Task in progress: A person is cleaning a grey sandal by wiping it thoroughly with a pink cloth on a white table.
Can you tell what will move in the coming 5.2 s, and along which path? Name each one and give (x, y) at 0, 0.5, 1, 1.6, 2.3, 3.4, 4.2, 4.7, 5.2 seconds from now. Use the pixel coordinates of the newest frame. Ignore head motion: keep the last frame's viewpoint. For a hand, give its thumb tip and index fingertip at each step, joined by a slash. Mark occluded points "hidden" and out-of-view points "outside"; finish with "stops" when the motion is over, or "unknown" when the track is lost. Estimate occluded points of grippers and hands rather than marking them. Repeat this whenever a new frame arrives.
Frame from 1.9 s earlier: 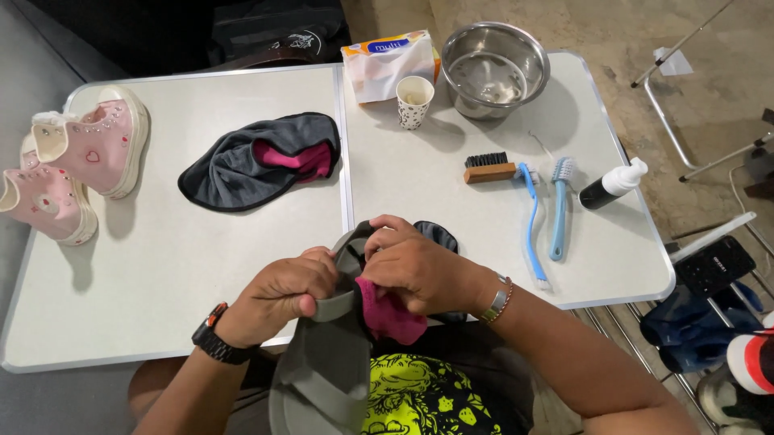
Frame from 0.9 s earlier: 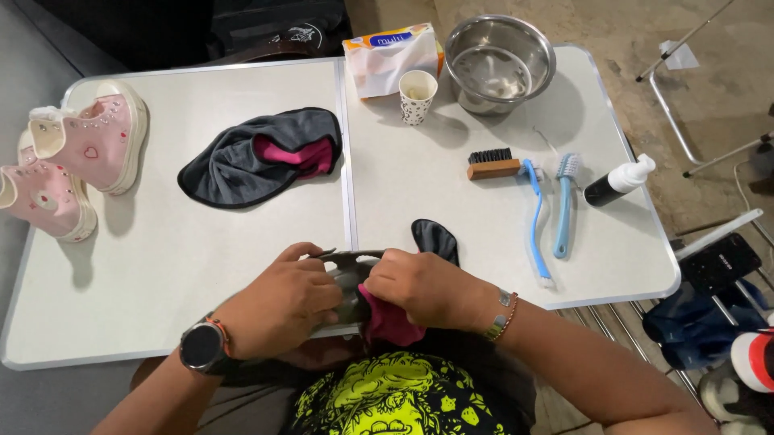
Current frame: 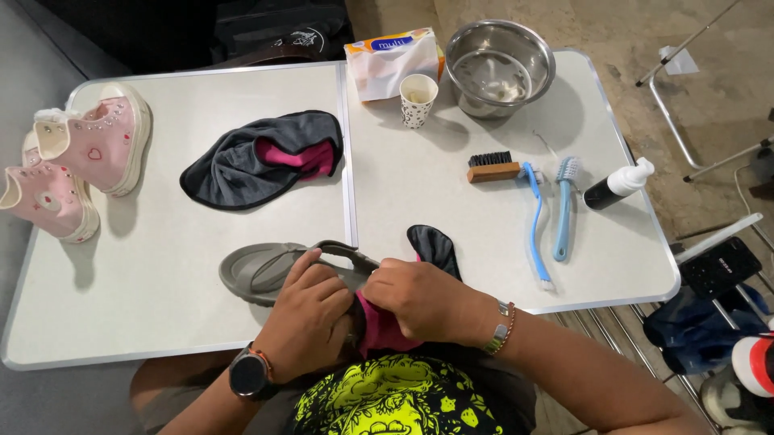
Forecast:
grey sandal: (302, 275) (319, 298) (315, 286) (315, 312) (311, 291) (305, 283) (309, 275) stops
pink and dark grey cloth: (389, 319) (404, 314) (390, 302) (394, 326) (391, 314) (401, 297) (406, 287) (398, 311) (398, 299)
left hand: (344, 310)/(337, 317) (348, 329)/(324, 325) (360, 312)/(341, 306) (338, 334)/(318, 332) (348, 330)/(338, 333) (345, 333)/(356, 328) (347, 319)/(347, 326) (349, 326)/(347, 320) (338, 320)/(346, 325)
right hand: (389, 296)/(381, 306) (391, 281)/(385, 289) (390, 301)/(363, 284) (394, 324)/(385, 330) (394, 330)/(363, 321) (372, 336)/(386, 333) (388, 318)/(381, 322) (400, 313)/(370, 313) (396, 298)/(374, 281)

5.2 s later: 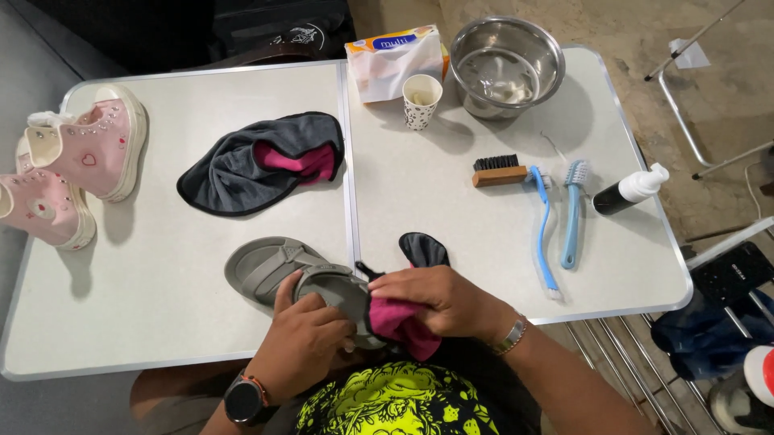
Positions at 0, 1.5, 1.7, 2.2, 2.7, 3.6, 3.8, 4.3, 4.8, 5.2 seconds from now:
grey sandal: (308, 286) (319, 263) (325, 264) (325, 264) (325, 263) (323, 258) (323, 246) (332, 247) (338, 250) (332, 261)
pink and dark grey cloth: (399, 314) (392, 330) (391, 336) (388, 333) (388, 335) (417, 285) (397, 305) (400, 300) (414, 298) (407, 302)
left hand: (338, 332)/(346, 338) (340, 350)/(331, 358) (348, 348)/(335, 365) (307, 357)/(332, 351) (314, 354)/(337, 345) (326, 323)/(333, 319) (343, 311)/(358, 282) (396, 339)/(399, 282) (403, 318)/(396, 277) (402, 316)/(399, 287)
right hand: (397, 311)/(374, 295) (363, 301)/(363, 309) (360, 306)/(366, 315) (359, 299)/(365, 311) (362, 304)/(372, 314) (414, 251)/(393, 249) (390, 281)/(373, 274) (404, 293)/(390, 263) (411, 256)/(414, 262) (399, 271)/(384, 268)

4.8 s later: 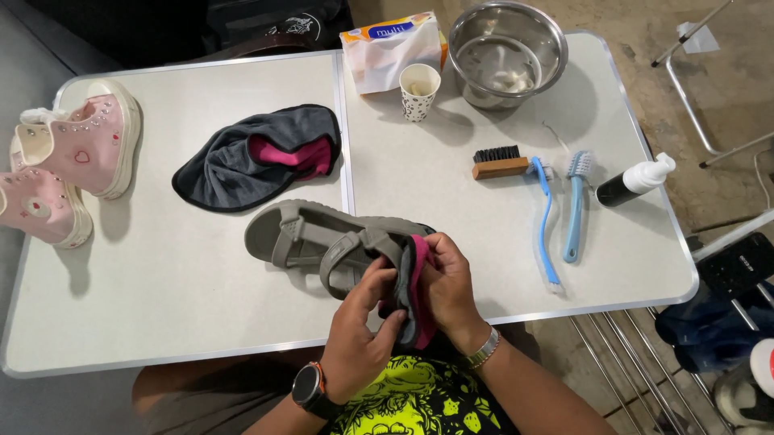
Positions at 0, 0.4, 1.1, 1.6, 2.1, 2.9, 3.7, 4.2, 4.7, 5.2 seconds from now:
grey sandal: (336, 244) (331, 255) (333, 252) (335, 255) (336, 252) (345, 244) (318, 238) (289, 239) (288, 264) (325, 251)
pink and dark grey cloth: (414, 292) (407, 296) (407, 292) (408, 298) (409, 298) (404, 307) (394, 306) (412, 283) (363, 283) (366, 285)
left hand: (403, 313)/(395, 271) (401, 310)/(399, 282) (398, 315)/(387, 298) (402, 319)/(391, 294) (401, 324)/(390, 297) (376, 294)/(365, 315) (336, 285)/(356, 288) (289, 266)/(300, 253) (320, 317)/(345, 247) (334, 317)/(359, 241)
right hand: (411, 250)/(414, 256) (398, 265)/(383, 262) (397, 299)/(382, 277) (400, 288)/(382, 278) (393, 284)/(382, 285) (395, 303)/(379, 295) (378, 299)/(361, 281) (421, 276)/(421, 255) (360, 297)/(346, 258) (348, 303)/(347, 262)

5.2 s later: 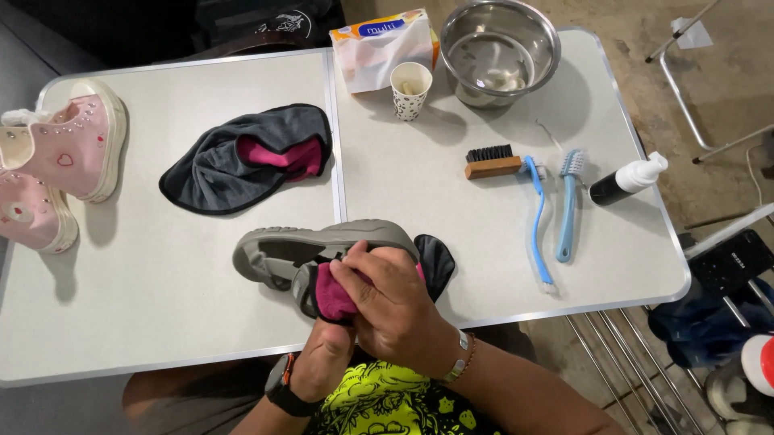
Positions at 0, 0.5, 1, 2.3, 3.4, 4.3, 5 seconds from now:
grey sandal: (314, 254) (288, 246) (312, 238) (333, 251) stops
pink and dark grey cloth: (357, 288) (375, 295) (386, 301) (441, 283) (406, 275) (401, 281) (397, 282)
left hand: (324, 322)/(350, 242) (340, 298)/(328, 236) (366, 299)/(363, 255) (314, 323)/(266, 305) (327, 331)/(333, 295) stops
right hand: (339, 306)/(337, 264) (387, 301)/(366, 285) (369, 300)/(363, 302) (452, 251)/(464, 238) (384, 227)/(379, 218) (367, 231)/(362, 224) (358, 237)/(352, 229)

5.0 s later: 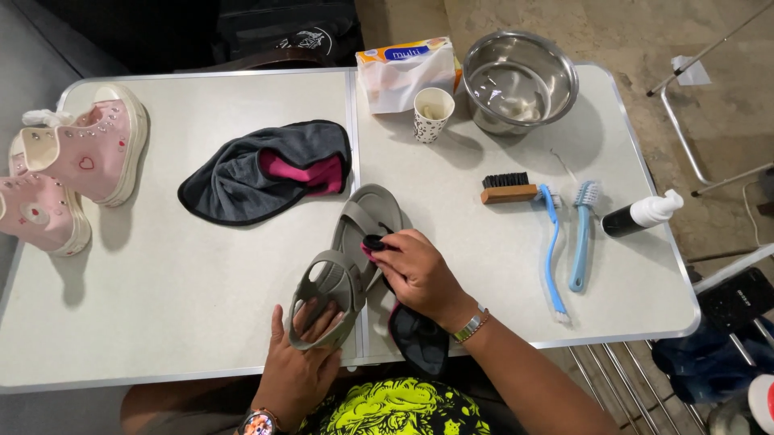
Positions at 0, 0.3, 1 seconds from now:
pink and dark grey cloth: (414, 308) (417, 300) (416, 293)
right hand: (376, 261)/(371, 253) (401, 243)/(391, 242) (403, 237)/(397, 227)

